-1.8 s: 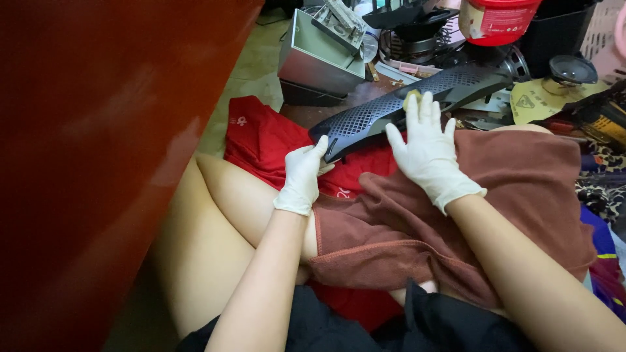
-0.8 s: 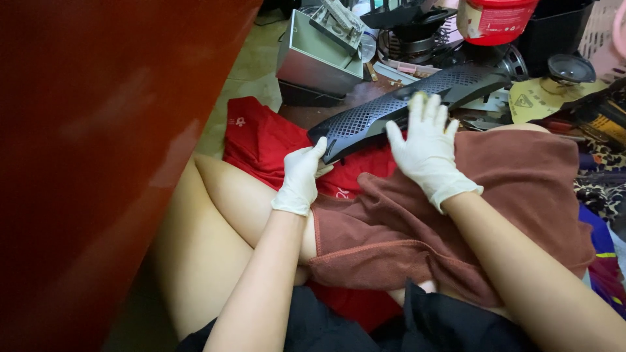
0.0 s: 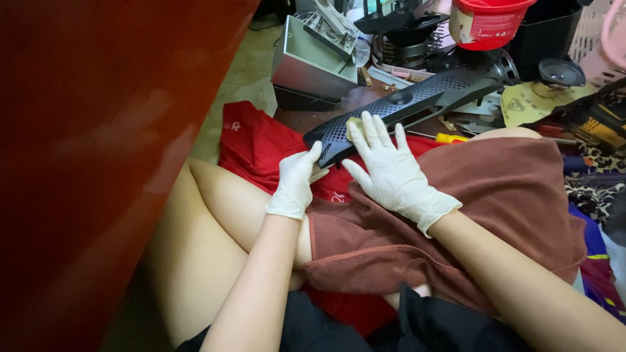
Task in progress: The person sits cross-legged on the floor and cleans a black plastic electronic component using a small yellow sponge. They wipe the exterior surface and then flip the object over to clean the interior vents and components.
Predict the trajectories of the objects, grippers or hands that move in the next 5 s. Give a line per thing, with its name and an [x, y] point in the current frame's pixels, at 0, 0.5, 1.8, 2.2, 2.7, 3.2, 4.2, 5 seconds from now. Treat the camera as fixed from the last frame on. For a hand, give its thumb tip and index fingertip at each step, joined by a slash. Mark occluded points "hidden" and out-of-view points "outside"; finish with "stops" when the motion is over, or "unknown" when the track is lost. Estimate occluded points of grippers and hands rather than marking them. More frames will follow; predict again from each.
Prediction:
small yellow sponge: [353, 127] [392, 113] [340, 135] [347, 132] [359, 125] [339, 140] [335, 136] [333, 133]
left hand: [318, 141]/[314, 151] [318, 140]/[315, 149] [322, 145]/[318, 154] [323, 145]/[316, 153] [323, 148]/[316, 154] [334, 152]/[328, 160] [334, 146]/[326, 151] [333, 145]/[327, 152]
right hand: [346, 165]/[352, 123] [363, 142]/[393, 109] [340, 164]/[337, 134] [343, 157]/[343, 128] [356, 145]/[358, 121] [338, 165]/[336, 140] [335, 169]/[335, 134] [335, 161]/[333, 130]

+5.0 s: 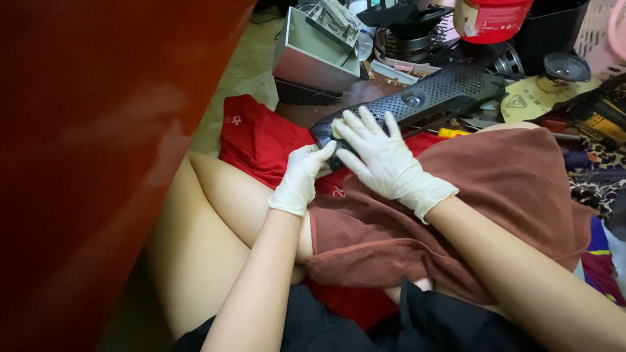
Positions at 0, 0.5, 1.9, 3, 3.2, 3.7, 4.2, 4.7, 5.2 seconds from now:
small yellow sponge: [337, 127] [343, 126] [344, 124] [338, 122] [327, 124] [323, 120] [329, 113] [309, 121] hidden
right hand: [339, 156]/[337, 124] [337, 153]/[343, 116] [341, 146]/[338, 128] [336, 153]/[334, 127] [328, 157]/[327, 134] [326, 151]/[320, 127] [330, 139]/[326, 119] [311, 140]/[307, 129] [310, 126]/[312, 124]

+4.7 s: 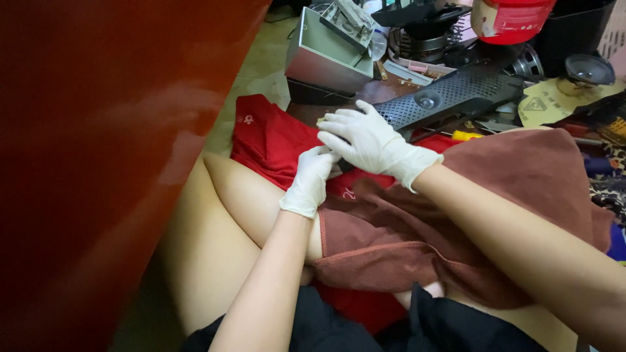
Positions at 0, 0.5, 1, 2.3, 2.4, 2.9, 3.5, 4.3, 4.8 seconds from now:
small yellow sponge: [322, 121] hidden hidden [305, 130] [307, 131] [335, 129] [342, 126] [346, 123] [351, 117]
right hand: [324, 141]/[320, 129] [323, 126]/[325, 124] [328, 119]/[332, 120] [305, 143]/[309, 138] [309, 144]/[309, 139] [342, 151]/[335, 133] [341, 164]/[338, 131] [346, 155]/[347, 127] [348, 150]/[351, 120]

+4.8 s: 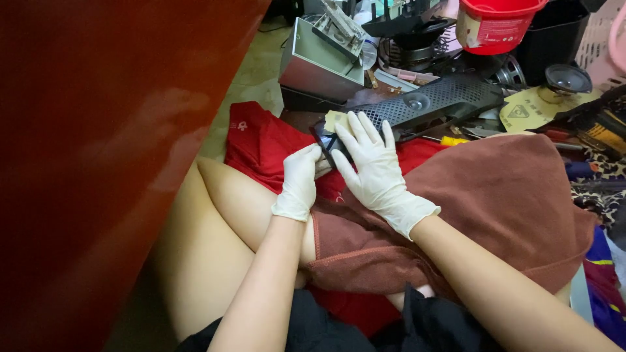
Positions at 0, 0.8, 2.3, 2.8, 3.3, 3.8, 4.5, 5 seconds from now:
small yellow sponge: [335, 121] [338, 108] [323, 133] [336, 134] [334, 142] [330, 144] [328, 118] [324, 121]
left hand: [319, 148]/[324, 146] [321, 134]/[324, 140] [323, 140]/[328, 143] [322, 141]/[327, 144] [318, 141]/[324, 143] [318, 143]/[324, 146] [315, 138]/[320, 141] [319, 143]/[321, 140]
right hand: [333, 154]/[335, 124] [327, 143]/[339, 112] [324, 164]/[317, 139] [333, 152]/[328, 141] [334, 157]/[330, 155] [327, 160]/[327, 157] [320, 142]/[313, 130] [317, 138]/[309, 133]

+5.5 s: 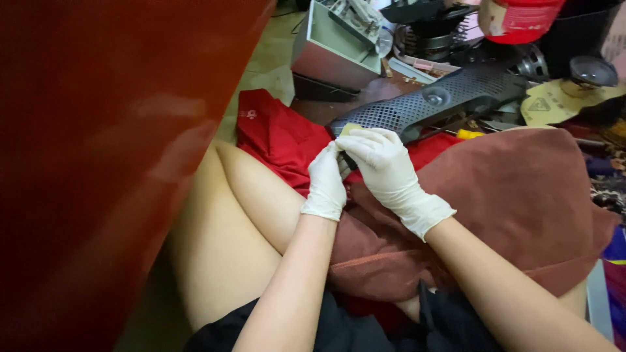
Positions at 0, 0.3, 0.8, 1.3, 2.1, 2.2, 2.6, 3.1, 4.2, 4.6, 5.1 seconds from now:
small yellow sponge: [350, 130] [356, 119] [366, 124] [375, 123] [381, 125] [388, 123] [391, 123] [387, 131] hidden hidden hidden
right hand: [344, 145]/[336, 140] [349, 136]/[340, 129] [372, 134]/[361, 115] [368, 143]/[363, 134] [378, 135]/[366, 129] [384, 134]/[374, 124] [385, 132]/[374, 126] [391, 132]/[385, 122] [370, 161]/[362, 126] [394, 145]/[393, 110] [387, 145]/[382, 112]

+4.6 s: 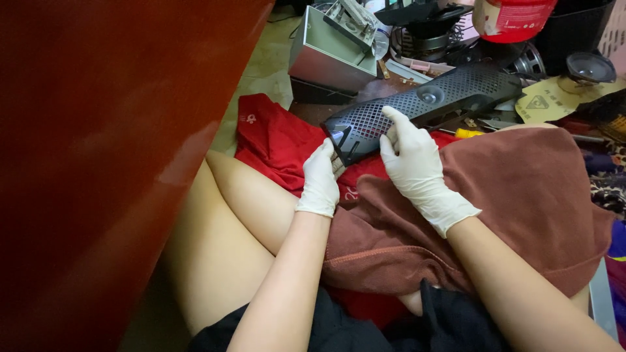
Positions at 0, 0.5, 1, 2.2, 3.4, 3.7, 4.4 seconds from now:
small yellow sponge: hidden hidden hidden hidden [371, 121] [341, 121] [328, 109]
left hand: [326, 137]/[330, 138] [326, 138]/[330, 138] [326, 138]/[330, 139] [326, 137]/[332, 138] [337, 131]/[330, 137] [319, 126]/[333, 133] [325, 128]/[338, 135]
right hand: [385, 142]/[382, 108] [379, 143]/[372, 111] [361, 146]/[352, 120] [404, 106]/[400, 86] [368, 124]/[368, 122] [342, 127]/[340, 119] [327, 135]/[325, 111]

